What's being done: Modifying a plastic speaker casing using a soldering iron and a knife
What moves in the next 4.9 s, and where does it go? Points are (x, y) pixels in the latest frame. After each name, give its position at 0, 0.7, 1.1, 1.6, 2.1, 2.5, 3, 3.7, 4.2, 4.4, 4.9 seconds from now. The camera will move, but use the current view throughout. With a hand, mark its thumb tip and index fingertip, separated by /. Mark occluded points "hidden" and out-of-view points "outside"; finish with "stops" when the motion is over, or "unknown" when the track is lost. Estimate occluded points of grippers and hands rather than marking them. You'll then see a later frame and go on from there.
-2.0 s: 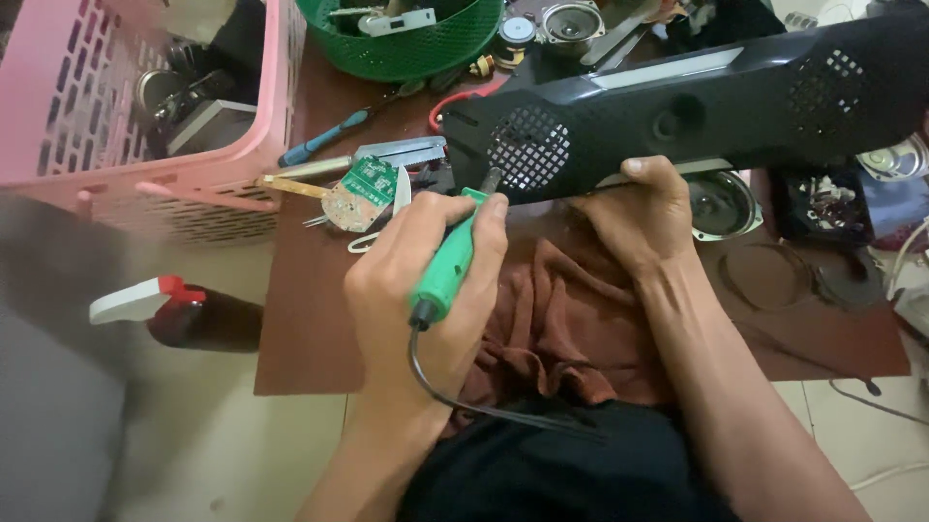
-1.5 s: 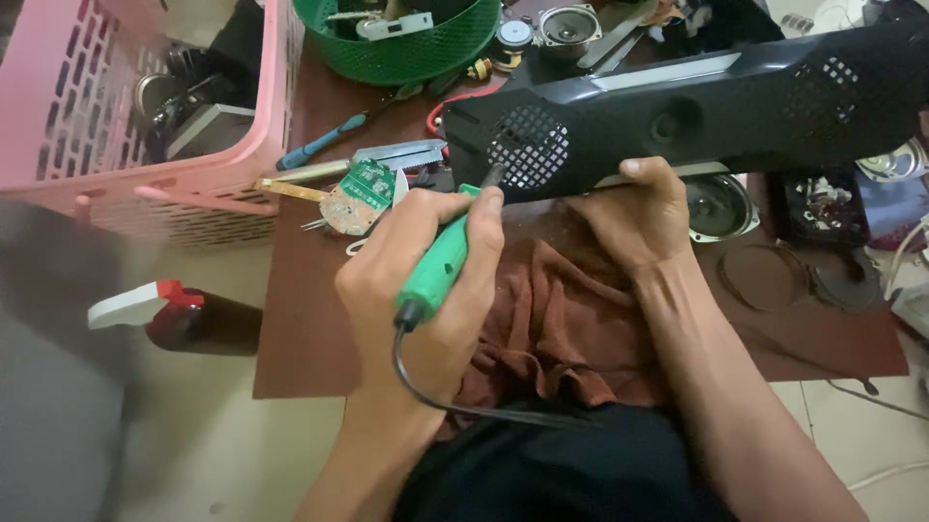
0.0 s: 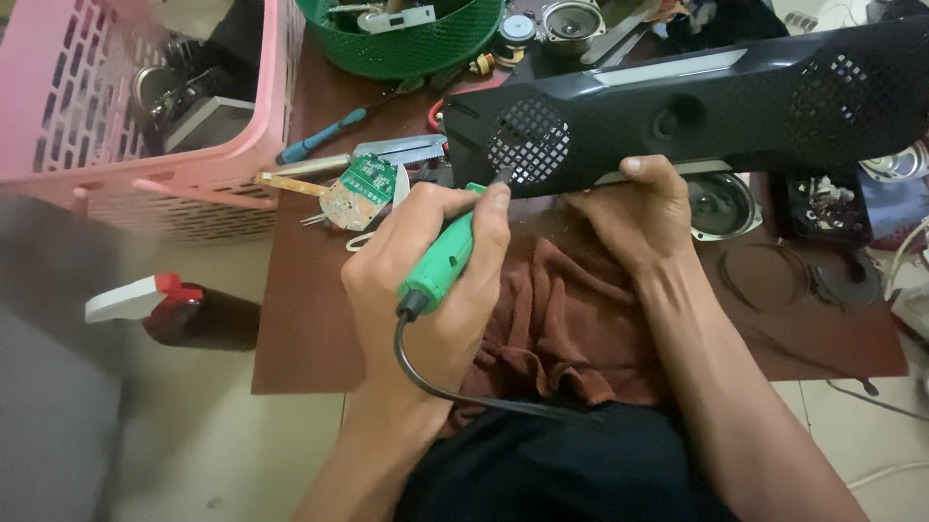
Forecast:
green soldering iron: (444, 257) (467, 254) (474, 254) (476, 250) (463, 236) (465, 239) (453, 218) (461, 221) (454, 224) (447, 231) (440, 270)
black plastic speaker casing: (679, 113) (679, 111) (678, 112) (663, 120) (662, 148) (662, 148) (662, 148) (662, 148) (642, 154) (656, 156) (671, 151)
square metal-framed speaker driver: (717, 202) (717, 202) (717, 202) (717, 202) (717, 202) (709, 215) (725, 241) (764, 288) (774, 289) stops
left hand: (495, 191)/(479, 218) (515, 198)/(497, 227) (515, 205)/(502, 223) (510, 201)/(502, 216) (500, 189)/(491, 209) (504, 192)/(495, 211) (494, 171)/(478, 193) (502, 175)/(485, 198) (492, 182)/(481, 199) (490, 182)/(479, 199) (478, 206)/(477, 222)
right hand: (621, 165)/(604, 119) (624, 163)/(605, 115) (621, 167)/(601, 119) (614, 156)/(599, 128) (599, 194)/(579, 197) (658, 219)/(738, 195) (715, 259)/(732, 264) (724, 285)/(770, 289) (573, 187)/(576, 91) (578, 205)/(601, 76) (581, 197)/(614, 81)

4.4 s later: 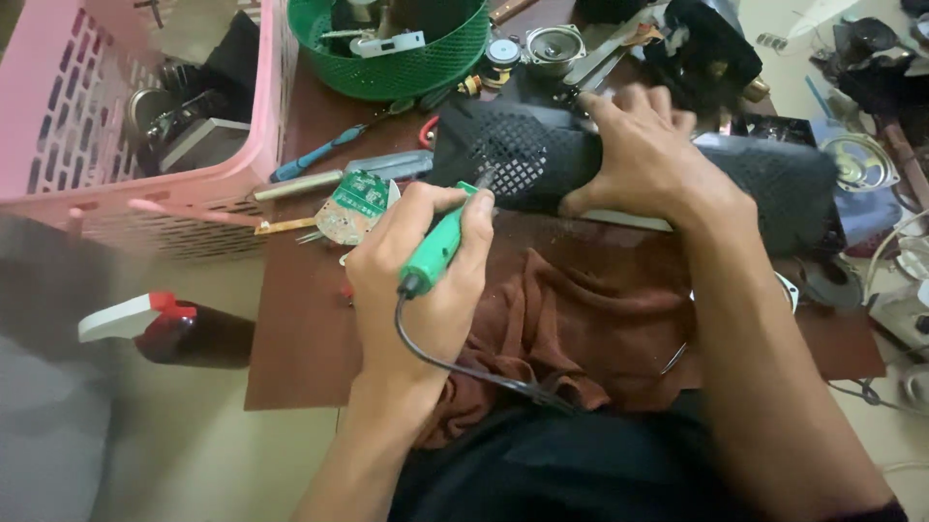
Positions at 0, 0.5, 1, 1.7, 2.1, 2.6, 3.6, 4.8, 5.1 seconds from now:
green soldering iron: (438, 244) (433, 281) (433, 247) (445, 224) (452, 216) (457, 227) (444, 244) (443, 216) (447, 216)
black plastic speaker casing: (631, 171) (645, 167) (637, 160) (643, 162) (646, 162) (649, 158) (633, 169) stops
left hand: (478, 198)/(469, 213) (468, 220)/(467, 235) (473, 193)/(469, 204) (484, 175)/(474, 193) (495, 176)/(477, 195) (495, 187)/(481, 189) (485, 196)/(471, 210) (481, 171)/(467, 191) (489, 177)/(471, 193)
right hand: (564, 218)/(582, 96) (567, 210)/(594, 101) (538, 208)/(592, 94) (544, 206)/(595, 98) stops

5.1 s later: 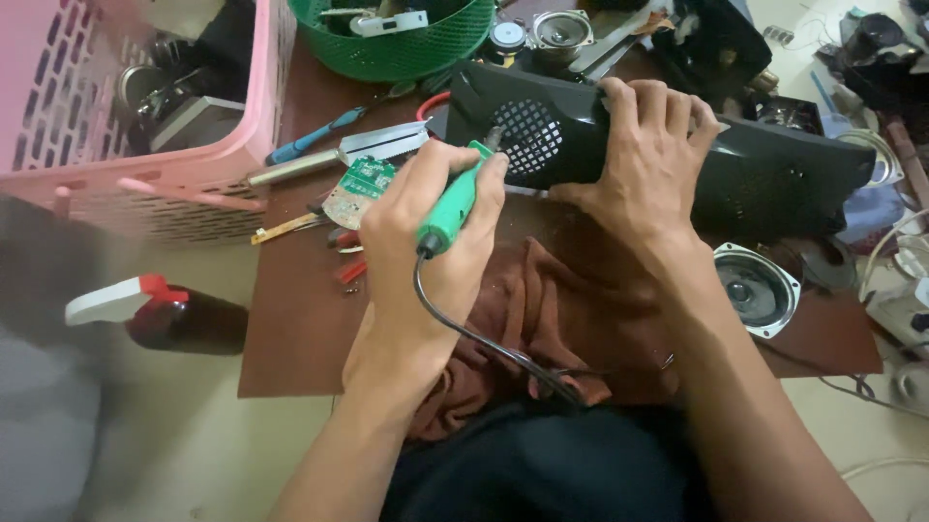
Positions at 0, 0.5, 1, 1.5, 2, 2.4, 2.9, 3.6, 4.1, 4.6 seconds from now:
green soldering iron: (453, 203) (458, 208) (465, 198) (469, 205) (459, 206) (459, 187) (464, 198) (465, 201) (466, 222) (477, 207)
left hand: (498, 163)/(479, 179) (505, 165)/(484, 176) (513, 164)/(490, 171) (513, 167)/(493, 163) (508, 166)/(484, 173) (509, 152)/(485, 159) (516, 165)/(487, 164) (515, 156)/(483, 164) (501, 158)/(482, 181) (510, 150)/(492, 175)

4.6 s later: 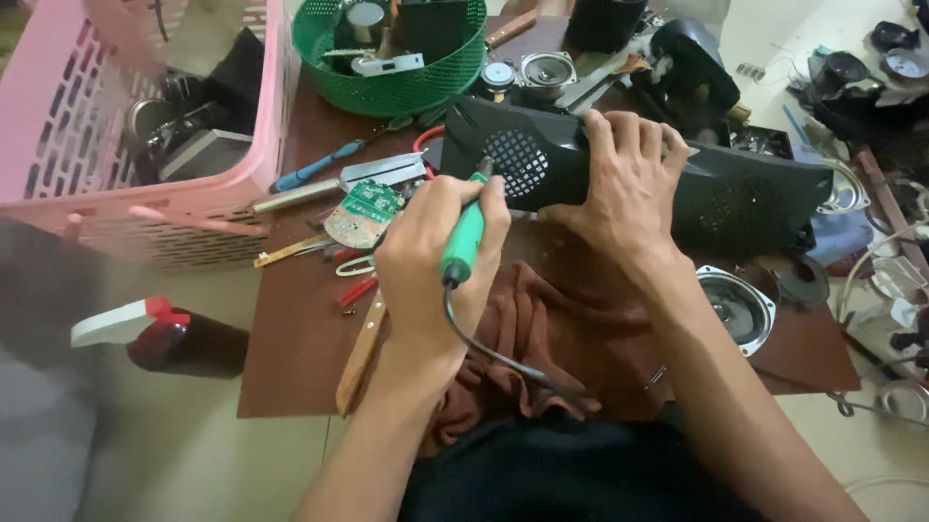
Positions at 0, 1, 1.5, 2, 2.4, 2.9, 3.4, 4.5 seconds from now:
green soldering iron: (467, 233) (452, 241) (457, 232) (459, 214) (461, 217) (465, 220) (463, 213) (461, 236)

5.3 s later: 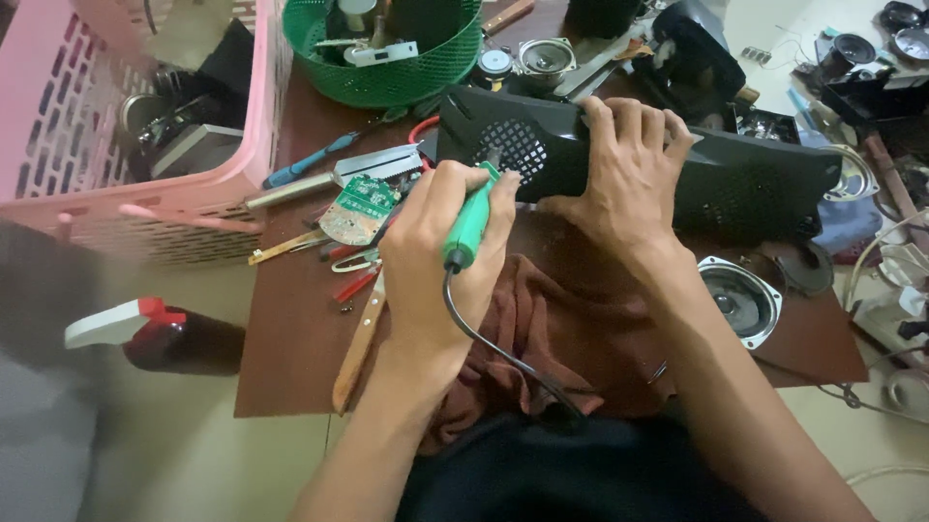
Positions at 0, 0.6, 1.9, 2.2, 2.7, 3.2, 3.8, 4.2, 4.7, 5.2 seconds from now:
green soldering iron: (470, 218) (464, 228) (470, 232) (443, 242) (462, 210) (470, 207) (401, 242) (410, 232) (341, 185) (343, 157)
left hand: (510, 178)/(485, 189) (511, 179)/(481, 202) (515, 192)/(486, 201) (494, 183)/(469, 199) (506, 173)/(479, 186) (518, 180)/(484, 183) (456, 190)/(432, 194) (464, 190)/(437, 193) (400, 140)/(386, 163) (416, 123)/(394, 142)

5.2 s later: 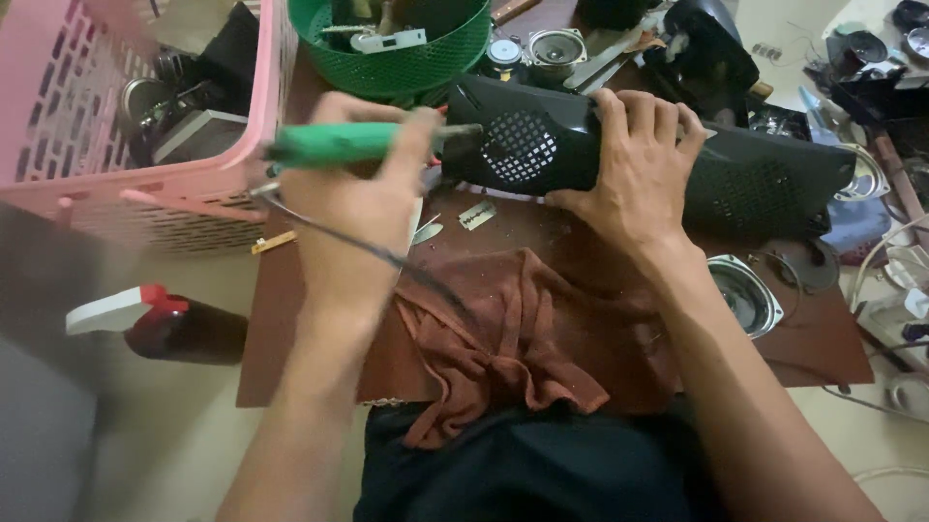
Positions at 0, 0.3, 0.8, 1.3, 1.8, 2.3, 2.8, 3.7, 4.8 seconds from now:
green soldering iron: (353, 142) (428, 182) (406, 179) (475, 173) (436, 164) (419, 168) (417, 216) (463, 224) (453, 180)
left hand: (428, 109)/(405, 127) (483, 142)/(456, 162) (468, 133)/(441, 148) (513, 163)/(499, 153) (490, 155)/(470, 154) (487, 147)/(462, 147) (469, 194)/(464, 165) (491, 196)/(489, 173) (505, 151)/(476, 139)

